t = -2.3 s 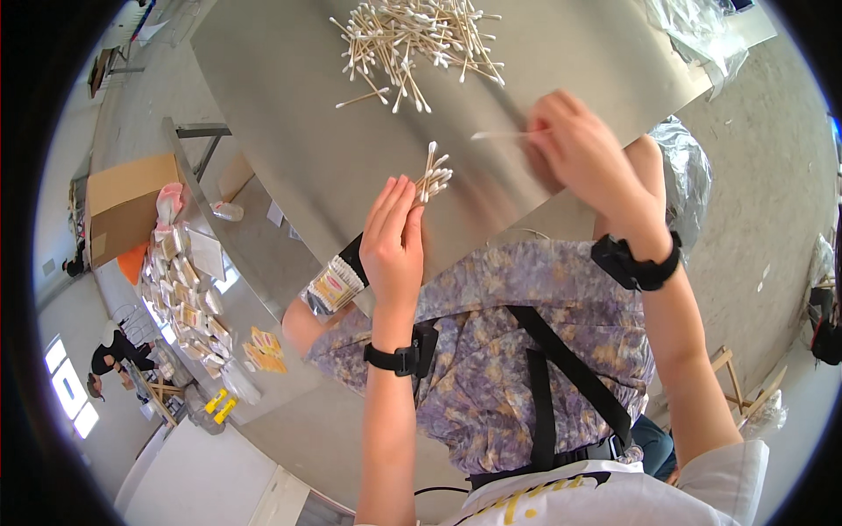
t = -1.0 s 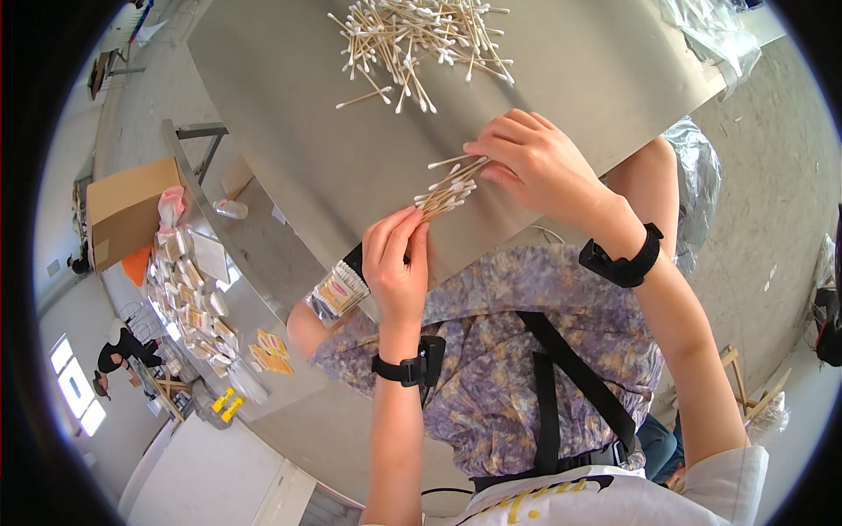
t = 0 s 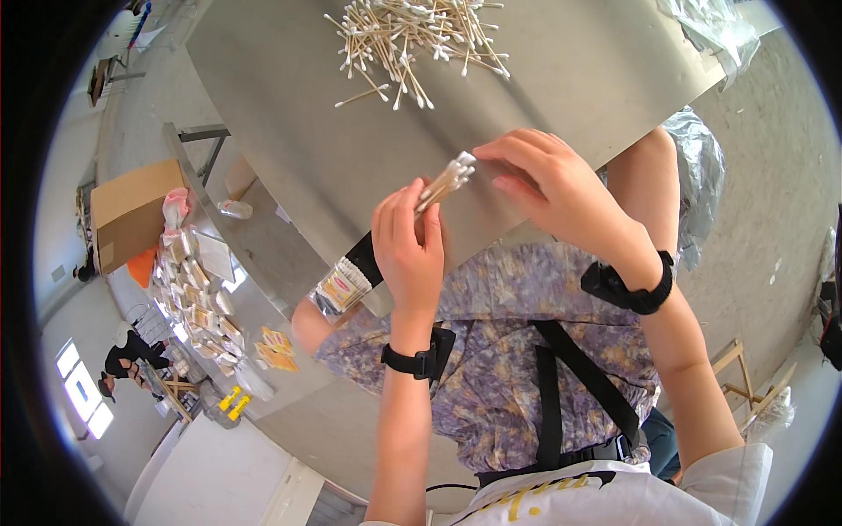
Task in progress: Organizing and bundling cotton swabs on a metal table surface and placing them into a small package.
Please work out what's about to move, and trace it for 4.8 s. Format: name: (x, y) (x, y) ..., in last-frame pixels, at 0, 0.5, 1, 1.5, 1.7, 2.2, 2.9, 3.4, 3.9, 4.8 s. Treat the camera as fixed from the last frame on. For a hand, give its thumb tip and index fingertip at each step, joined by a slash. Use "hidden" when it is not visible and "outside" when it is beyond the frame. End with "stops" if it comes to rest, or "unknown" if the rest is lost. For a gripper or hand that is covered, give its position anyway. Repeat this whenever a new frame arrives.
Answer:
small bundle of cotton swabs: (443, 183) (404, 165) (418, 159) (436, 175) (427, 159) (426, 161) (445, 187) (455, 184) (450, 194) (448, 182)
left hand: (442, 209)/(421, 184) (477, 163)/(392, 129) (470, 159)/(377, 127) (491, 206)/(401, 162) (487, 180)/(397, 141) (490, 183)/(392, 139) (512, 204)/(424, 157) (520, 203)/(428, 158) (359, 252)/(335, 218) (356, 226)/(345, 185)
right hand: (504, 180)/(489, 158) (517, 139)/(508, 127) (516, 137)/(506, 125) (515, 136)/(507, 124) (514, 136)/(505, 124) (516, 135)/(507, 124) (507, 145)/(499, 134) (575, 139)/(574, 132) (598, 180)/(609, 114) (468, 144)/(468, 91)

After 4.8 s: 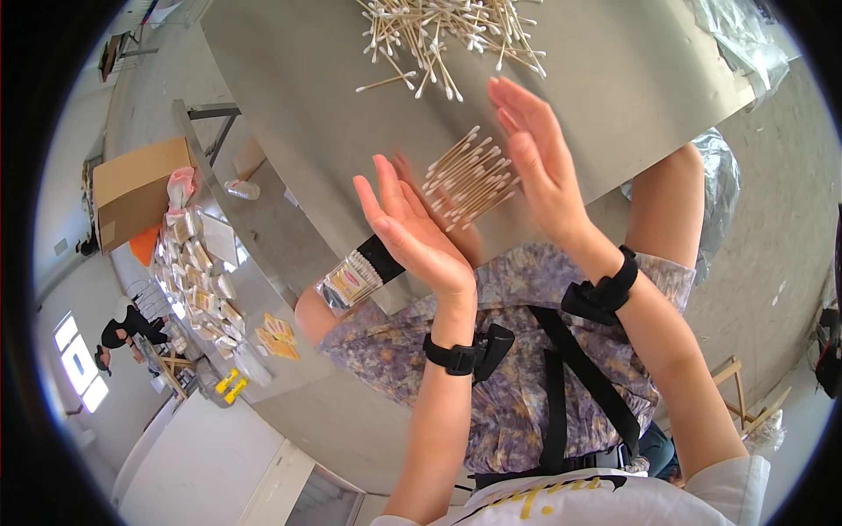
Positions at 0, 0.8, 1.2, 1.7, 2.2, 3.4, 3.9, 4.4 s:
small bundle of cotton swabs: (470, 179) (470, 190) (469, 195) (468, 197) (465, 190) hidden hidden hidden
left hand: (371, 221)/(359, 174) (371, 212)/(371, 154) (384, 217)/(378, 157) (492, 240)/(407, 181) (411, 231)/(372, 186) unknown
right hand: (497, 142)/(497, 85) (536, 145)/(492, 99) (517, 157)/(481, 106) (574, 117)/(529, 75) (521, 153)/(486, 110) (520, 145)/(498, 133) (518, 188)/(514, 199) (516, 180)/(512, 190)

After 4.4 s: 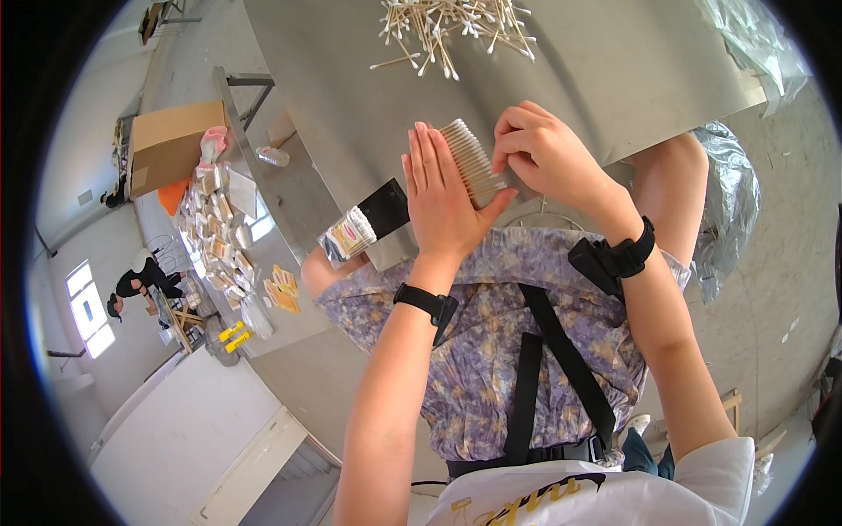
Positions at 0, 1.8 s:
right hand: (512, 157)/(507, 167) (507, 142)/(496, 146)

